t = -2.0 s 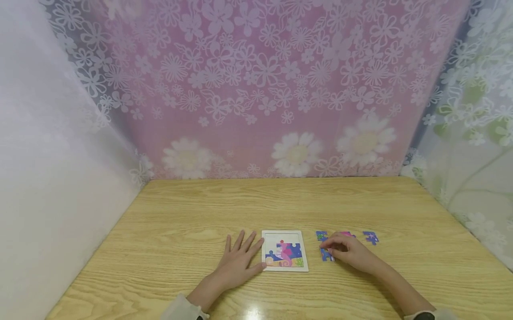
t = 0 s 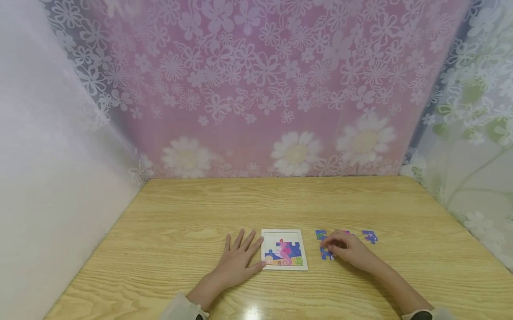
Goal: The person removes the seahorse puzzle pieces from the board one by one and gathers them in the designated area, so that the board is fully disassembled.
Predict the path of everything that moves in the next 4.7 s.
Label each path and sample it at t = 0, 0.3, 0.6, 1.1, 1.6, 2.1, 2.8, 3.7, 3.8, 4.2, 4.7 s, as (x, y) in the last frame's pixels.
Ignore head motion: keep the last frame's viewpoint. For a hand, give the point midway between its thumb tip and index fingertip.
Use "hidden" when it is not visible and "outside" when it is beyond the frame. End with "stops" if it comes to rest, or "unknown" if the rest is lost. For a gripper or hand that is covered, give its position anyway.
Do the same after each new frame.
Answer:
right hand: (329, 245) (325, 240) (310, 237) (291, 236) (286, 239) stops

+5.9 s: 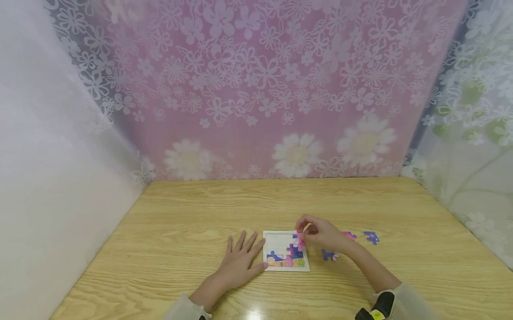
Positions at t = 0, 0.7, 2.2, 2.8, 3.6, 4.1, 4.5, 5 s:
pink seahorse body puzzle piece: (300, 241) (326, 242) (356, 250) (359, 253) stops
right hand: (303, 234) (328, 233) (359, 239) (360, 243) stops

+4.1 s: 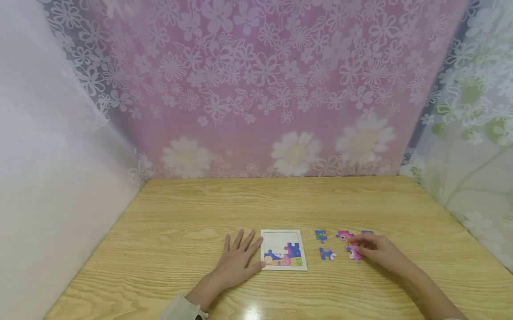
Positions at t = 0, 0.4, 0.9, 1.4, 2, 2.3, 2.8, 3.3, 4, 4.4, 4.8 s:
right hand: (358, 243) (358, 244) (357, 245) (357, 245) (357, 244) (357, 243) (345, 237) (318, 231) (296, 237) (298, 242) (299, 245)

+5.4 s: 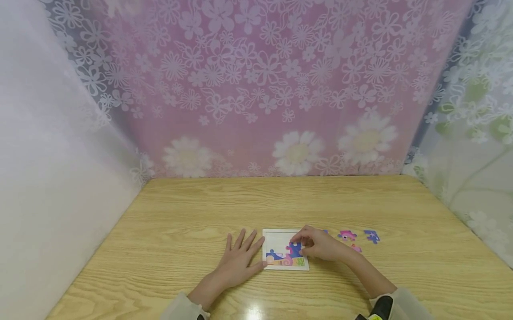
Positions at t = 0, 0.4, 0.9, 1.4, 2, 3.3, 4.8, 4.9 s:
blue puzzle piece with pink edge: (296, 250) (296, 249) (296, 247) (296, 247) (295, 245) (304, 241) (355, 244) (357, 244)
right hand: (300, 247) (300, 246) (302, 244) (301, 243) (301, 242) (310, 237) (358, 235) (361, 236)

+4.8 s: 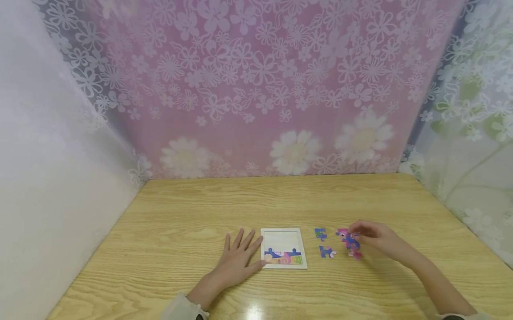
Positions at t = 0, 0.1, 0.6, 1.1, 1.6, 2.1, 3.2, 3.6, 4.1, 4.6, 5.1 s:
blue puzzle piece with pink edge: (352, 242) (354, 242) (365, 242) (376, 245) (380, 251) stops
right hand: (355, 233) (358, 234) (369, 235) (381, 236) (383, 241) stops

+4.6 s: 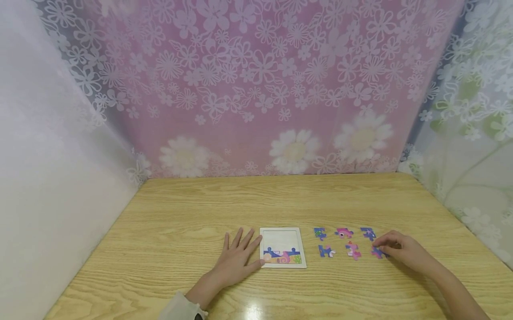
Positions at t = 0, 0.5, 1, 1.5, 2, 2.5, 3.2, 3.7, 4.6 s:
right hand: (381, 245) (381, 243) (367, 236) (331, 235) (300, 235) (281, 238) (276, 246) (275, 250) (275, 251)

